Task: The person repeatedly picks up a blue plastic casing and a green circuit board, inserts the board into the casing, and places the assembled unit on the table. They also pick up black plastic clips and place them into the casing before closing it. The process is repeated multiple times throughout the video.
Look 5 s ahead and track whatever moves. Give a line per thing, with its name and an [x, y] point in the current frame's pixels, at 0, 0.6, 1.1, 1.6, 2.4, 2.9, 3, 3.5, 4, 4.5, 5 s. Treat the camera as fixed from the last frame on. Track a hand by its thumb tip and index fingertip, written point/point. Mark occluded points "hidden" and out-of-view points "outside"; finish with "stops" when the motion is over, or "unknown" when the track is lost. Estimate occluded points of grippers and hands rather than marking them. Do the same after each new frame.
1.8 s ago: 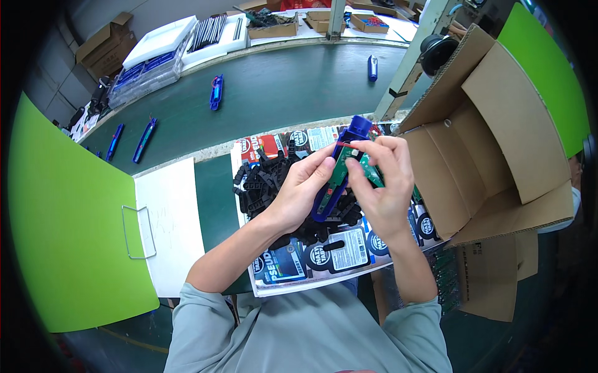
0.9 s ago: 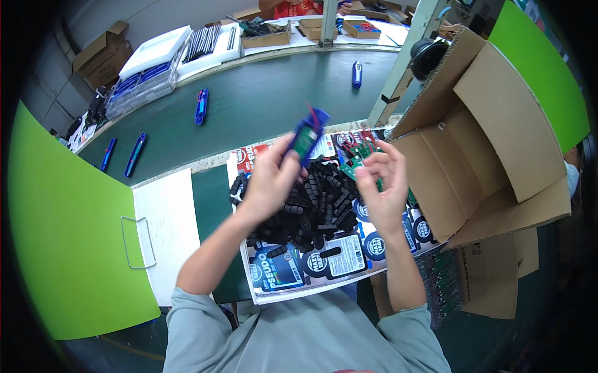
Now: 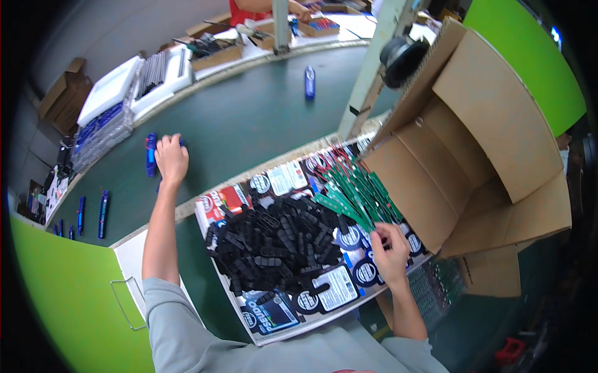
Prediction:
blue plastic casing: [178, 149] [146, 182] stops
green circuit board: [163, 164] [147, 180] stops
blue plastic casing: [309, 83] [311, 74] [299, 91] [334, 169] [267, 253] [255, 245] [256, 248] [298, 255] [323, 263] [283, 232] [284, 230]
green circuit board: hidden hidden hidden [369, 187] [343, 224] hidden hidden hidden hidden [341, 225] [357, 216]
black plastic clip: hidden hidden hidden hidden hidden [320, 229] [326, 221] [324, 220] [321, 213] [282, 205] [286, 206]
left hand: [181, 148]/[178, 136] [315, 101]/[309, 87] [273, 103]/[273, 91] [289, 173]/[294, 151] [257, 204]/[261, 197] [254, 213]/[257, 203] [258, 216]/[261, 206] [296, 222]/[298, 202] [306, 224]/[307, 215] [279, 218]/[280, 217] [284, 219]/[285, 217]
right hand: [375, 234]/[378, 226] [345, 190]/[346, 186] [351, 213]/[360, 206] [378, 181]/[370, 171] [343, 212]/[342, 198] [326, 233]/[324, 227] [331, 225]/[326, 216] [334, 217]/[334, 202] [324, 210]/[357, 177] [334, 206]/[341, 199] [359, 197]/[363, 187]

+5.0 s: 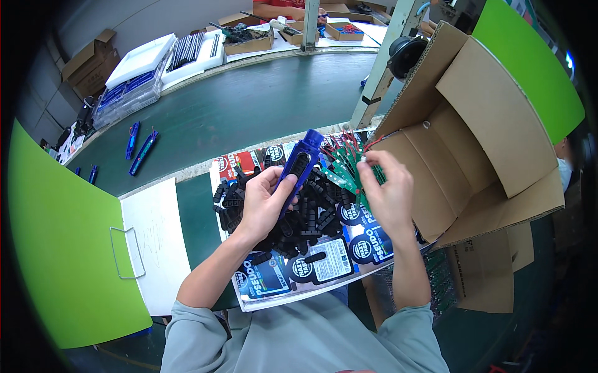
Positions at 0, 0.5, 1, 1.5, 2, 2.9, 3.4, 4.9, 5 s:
blue plastic casing: [296, 171] [308, 173] [310, 173] [319, 178] [311, 170] [214, 171] stops
green circuit board: [361, 182] [323, 179] [313, 182] [318, 177] [311, 166] hidden hidden hidden hidden
black plastic clip: [299, 166] [314, 158] [316, 157] hidden hidden hidden hidden hidden hidden
left hand: [295, 177]/[296, 178] [294, 169]/[309, 158] [299, 172]/[313, 160] [304, 175]/[318, 163] [303, 182]/[308, 164] [166, 123]/[164, 115] [345, 273]/[356, 273] [344, 297]/[345, 294] [345, 297]/[345, 295]
right hand: [364, 164]/[368, 157] [340, 164]/[348, 147] [327, 167]/[330, 155] [328, 165]/[337, 149] [312, 161]/[334, 137] [376, 314]/[374, 315] [390, 305]/[386, 307] [437, 290]/[442, 295] [435, 287]/[442, 294]

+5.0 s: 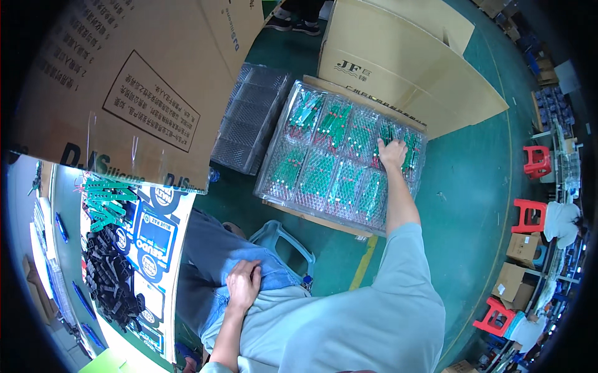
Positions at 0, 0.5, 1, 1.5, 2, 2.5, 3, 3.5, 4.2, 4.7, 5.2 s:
bunch of green circuit boards: [385, 138] [386, 134] [388, 159] [327, 263] outside [81, 311] [85, 239] [91, 212] hidden hidden hidden
left hand: [258, 269]/[258, 264] [258, 268]/[258, 263] [264, 266]/[264, 260] [302, 278]/[316, 261] [218, 293]/[201, 281] [127, 251]/[130, 244] [138, 248]/[134, 218] [175, 271]/[163, 264] [166, 274]/[163, 261] [158, 278]/[156, 268] [165, 280]/[163, 271]
right hand: [379, 143]/[395, 142] [369, 139]/[380, 143] [383, 144]/[384, 138] [321, 263]/[307, 247] [243, 311]/[230, 284] [105, 292]/[76, 226] [99, 209]/[93, 180] [97, 196]/[100, 158] [401, 164]/[413, 167] [401, 156]/[413, 159] [404, 145]/[411, 150]

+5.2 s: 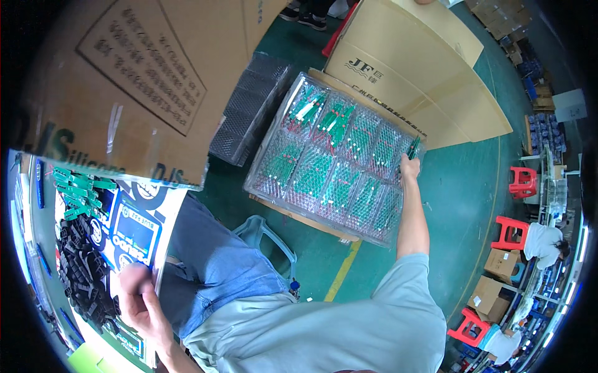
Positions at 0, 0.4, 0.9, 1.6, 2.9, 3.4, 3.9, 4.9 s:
bunch of green circuit boards: [412, 151] [337, 122] [335, 115] [329, 115] [310, 105] [310, 155] [286, 328] [53, 168]
left hand: [145, 283]/[143, 272] [149, 284]/[147, 272] [154, 287]/[151, 276] [152, 283]/[150, 273] [153, 283]/[151, 274] [194, 302]/[195, 291] [255, 320]/[271, 309] [74, 197]/[76, 174]
right hand: [402, 154]/[408, 160] [335, 123]/[344, 126] [327, 121]/[348, 123] [320, 108]/[335, 114] [298, 101]/[309, 104] [315, 164]/[300, 149] [272, 327]/[261, 319] [52, 204]/[47, 172]

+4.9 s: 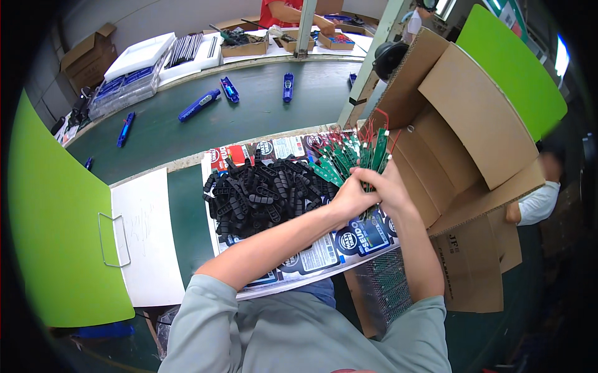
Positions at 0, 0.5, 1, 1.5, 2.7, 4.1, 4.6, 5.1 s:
bunch of green circuit boards: [372, 160] [366, 150] [356, 157] [358, 164] stops
blue plastic casing: [199, 104] [199, 104] [194, 108] [191, 132] [263, 143] [258, 155] [261, 152] [252, 151]
black plastic clip: hidden hidden hidden [275, 165] [270, 148] [258, 158] [272, 151] [271, 150]
green circuit board: hidden hidden hidden hidden hidden [369, 173] [358, 157] [259, 162]
left hand: [383, 194]/[378, 182] [278, 117]/[277, 109] [197, 115]/[189, 103] [192, 124]/[199, 125] [267, 160]/[271, 152] [256, 163]/[260, 163] [257, 152]/[272, 146] [256, 156]/[271, 145]
right hand: [358, 171]/[362, 152] [361, 154]/[376, 121] [347, 161]/[376, 137] [278, 170]/[284, 167] [279, 143]/[285, 130] [373, 169]/[375, 161] [369, 142]/[371, 126] [283, 157]/[282, 141]

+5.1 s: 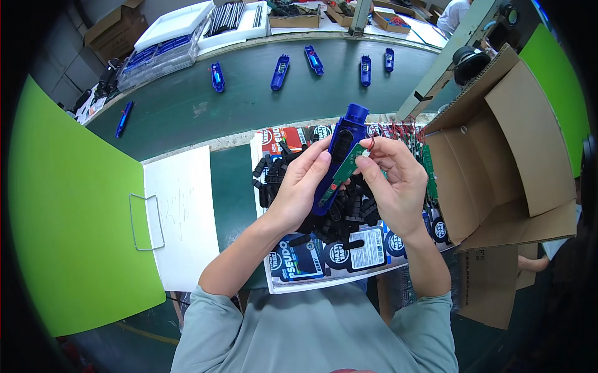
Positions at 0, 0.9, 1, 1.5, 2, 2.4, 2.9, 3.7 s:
blue plastic casing: [338, 159] [339, 144] [291, 111] [234, 93] [226, 95] [218, 98] stops
green circuit board: [344, 172] [339, 138] [291, 104] [234, 88] [226, 92] [219, 96] stops
blue plastic casing: [280, 72] [280, 72] [280, 72] [280, 72] [280, 72] [260, 66] [366, 117] [393, 143]
black plastic clip: hidden hidden hidden hidden hidden [366, 154] [377, 131] [387, 145]
left hand: [327, 153]/[340, 139] [332, 157]/[337, 134] [294, 125]/[296, 108] [224, 102]/[225, 95] [240, 81]/[237, 72] [250, 85]/[246, 78] [345, 136]/[349, 110] [366, 158]/[369, 147]
right hand: [360, 161]/[362, 143] [352, 155]/[374, 126] [366, 160]/[384, 135] [395, 175]/[400, 164] [358, 162]/[353, 152] [373, 159]/[371, 149] [388, 130]/[392, 121] [387, 144]/[415, 130]

